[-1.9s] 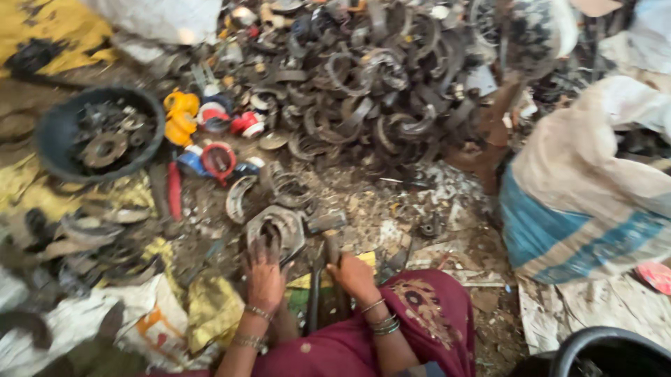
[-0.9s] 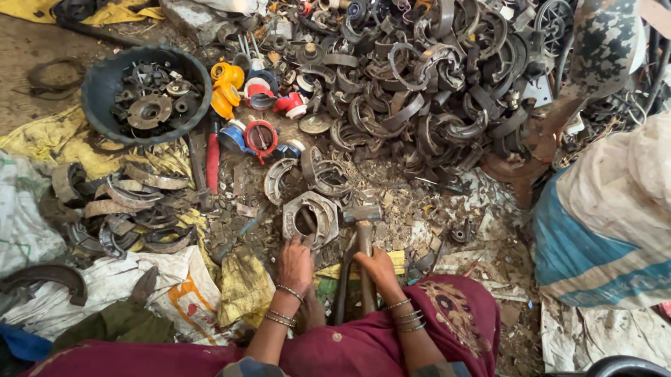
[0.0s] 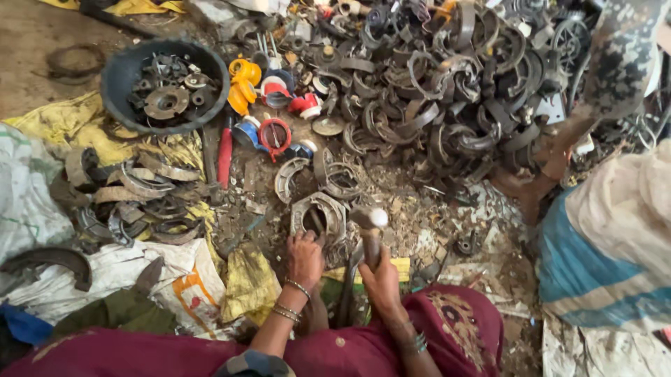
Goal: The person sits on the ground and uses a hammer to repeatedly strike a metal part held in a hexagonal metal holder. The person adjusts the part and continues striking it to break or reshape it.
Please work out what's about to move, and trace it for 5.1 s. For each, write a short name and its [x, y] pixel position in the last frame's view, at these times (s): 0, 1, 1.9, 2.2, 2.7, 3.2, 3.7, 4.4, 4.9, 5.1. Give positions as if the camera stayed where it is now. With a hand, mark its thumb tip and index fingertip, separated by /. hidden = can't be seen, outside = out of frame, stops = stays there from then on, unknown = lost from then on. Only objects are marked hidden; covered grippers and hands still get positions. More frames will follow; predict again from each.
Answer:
wooden-handled hammer: [371, 241] [407, 243] [377, 229] [441, 242] [445, 238] [401, 229] [364, 242] [396, 228] [361, 234] [407, 223]
left hand: [320, 248]/[323, 234] [321, 252]/[323, 240] [327, 250]/[324, 235] [326, 249]/[325, 234] [326, 251]/[322, 247] [331, 245]/[328, 233] [325, 243]/[324, 240] [327, 239]/[330, 228] [324, 241]/[323, 238] [330, 239]/[327, 225]
right hand: [360, 260]/[376, 244] [377, 251]/[392, 243] [363, 248]/[376, 233] [391, 238]/[402, 236] [408, 243]/[426, 235] [379, 246]/[394, 235] [354, 257]/[369, 245] [377, 247]/[394, 236] [352, 250]/[369, 237] [386, 240]/[403, 229]

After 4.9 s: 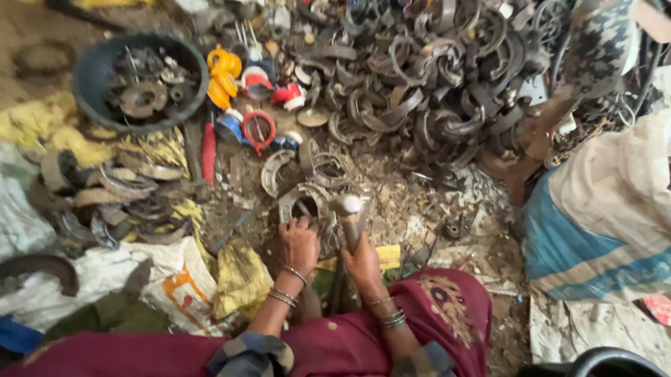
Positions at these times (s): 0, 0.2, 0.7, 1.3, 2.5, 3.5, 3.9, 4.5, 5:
wooden-handled hammer: [351, 228] [394, 214] [368, 227] [382, 222] [459, 231] [374, 223] [388, 247] stops
curved metal brake shoe: [311, 200] [316, 202] [288, 202] [312, 204] [316, 202] [316, 199] [317, 205] [308, 198] [308, 198]
left hand: [316, 238]/[314, 235] [322, 235]/[317, 222] [303, 232]/[297, 229] [326, 236]/[318, 226] [331, 234]/[324, 225] [326, 231]/[321, 222] [319, 244]/[316, 218] [308, 246]/[313, 223] [313, 256]/[315, 235]
right hand: [343, 244]/[358, 231] [375, 233]/[391, 221] [353, 247]/[370, 234] [363, 240]/[375, 224] [401, 228]/[410, 225] [360, 244]/[369, 243] [379, 235]/[377, 240] [373, 230]/[380, 232] [373, 230]/[384, 224]

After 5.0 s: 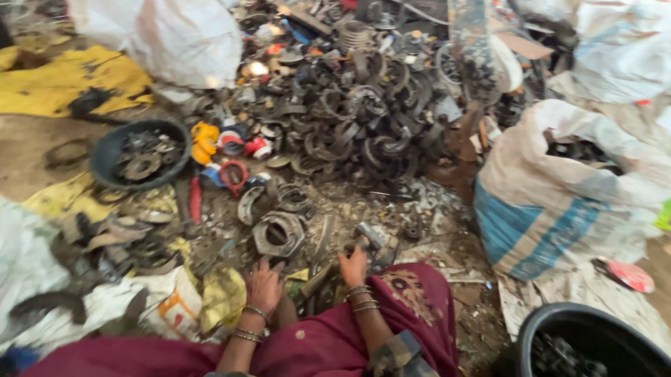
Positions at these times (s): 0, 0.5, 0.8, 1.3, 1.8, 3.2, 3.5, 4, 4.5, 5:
wooden-handled hammer: [346, 258] [331, 262] stops
left hand: [283, 280]/[282, 262] outside outside outside [245, 287]/[239, 279] outside outside [18, 320]/outside [163, 237]/[164, 227] [116, 255]/[118, 248]
right hand: [338, 250]/[348, 243] [313, 264]/[316, 257] [298, 277]/[300, 269] [289, 293]/[286, 285] [296, 320]/[297, 316] [298, 334]/[296, 332] [269, 296]/[265, 289] [281, 253]/[277, 247] [304, 240]/[301, 234] [307, 238]/[304, 233]

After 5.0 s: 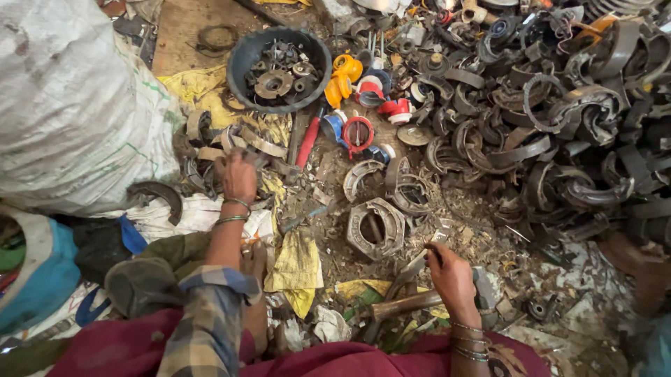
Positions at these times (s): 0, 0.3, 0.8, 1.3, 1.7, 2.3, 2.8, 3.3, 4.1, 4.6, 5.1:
wooden-handled hammer: [440, 297] [440, 297] [440, 297] [440, 297] [440, 297] [440, 297] [440, 297] [461, 277] [477, 290] [472, 272] [420, 261]
curved metal brake shoe: [385, 222] [385, 222] [385, 222] [381, 222] [389, 219] [378, 227] [390, 217] [401, 207] [397, 215] stops
left hand: [252, 165]/[256, 159] [250, 168]/[250, 159] [342, 188]/[337, 164] [373, 257]/[388, 230] [391, 237]/[396, 219] [368, 223]/[360, 219] [398, 234]/[387, 214] [391, 223]/[387, 226] [391, 239]/[387, 236] [392, 242]/[389, 234] [384, 234]/[384, 235]
right hand: [430, 253]/[429, 243] [429, 254]/[428, 243] [424, 254]/[425, 246] [414, 259]/[417, 250] [419, 259]/[424, 252] [430, 255]/[433, 250] [451, 249]/[460, 240] [460, 270]/[456, 271] [485, 269]/[477, 268] [456, 276]/[464, 271] [408, 274]/[428, 256]

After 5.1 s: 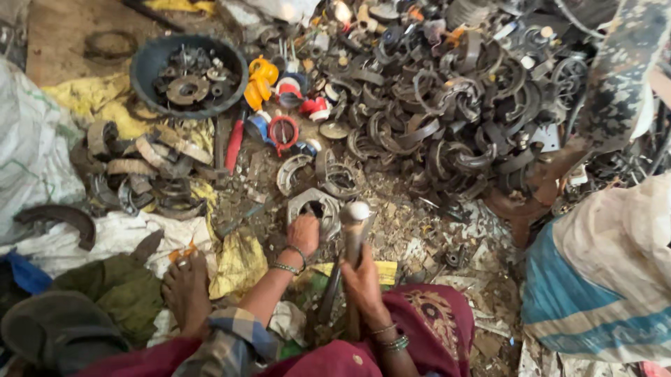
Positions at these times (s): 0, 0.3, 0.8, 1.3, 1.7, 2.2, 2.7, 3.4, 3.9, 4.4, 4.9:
wooden-handled hammer: [354, 243] [394, 216] [408, 212] [368, 231] [388, 215] [411, 216] [372, 225] [370, 229] [349, 237] [411, 213] [411, 227]
left hand: [313, 230]/[313, 230] [325, 239]/[317, 232] [324, 237]/[316, 230] [315, 230]/[314, 230] [321, 238]/[316, 234] [323, 240]/[315, 229] [318, 233]/[316, 229] [314, 227]/[314, 226] [316, 236]/[312, 231] [324, 237]/[316, 229] [317, 240]/[319, 230]
right hand: [344, 259]/[358, 239] [371, 236]/[394, 218] [383, 237]/[403, 220] [353, 243]/[367, 230] [365, 235]/[382, 222] [390, 231]/[411, 218] [361, 238]/[372, 231] [354, 247]/[366, 234] [339, 251]/[353, 237] [380, 231]/[402, 217] [387, 239]/[403, 228]

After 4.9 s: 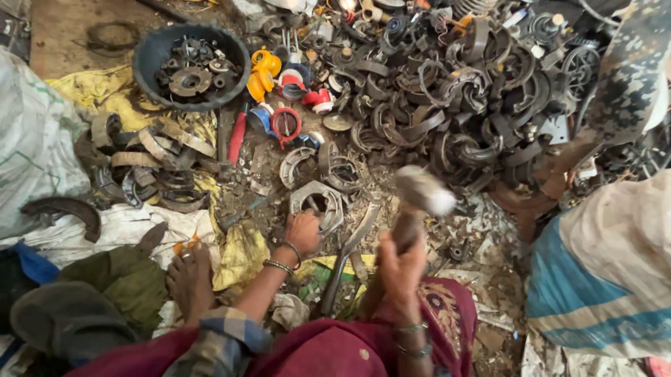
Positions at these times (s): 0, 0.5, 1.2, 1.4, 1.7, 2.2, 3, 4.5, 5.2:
wooden-handled hammer: [410, 220] [354, 232] [350, 235] [382, 217] [409, 209] [370, 228] [365, 235] [377, 221] [374, 220]
right hand: [386, 234]/[402, 222] [342, 249]/[355, 239] [340, 249]/[351, 240] [366, 239]/[381, 229] [378, 220]/[391, 213] [355, 241]/[365, 236] [352, 243]/[360, 238] [362, 238]/[375, 225] [361, 237]/[371, 231]

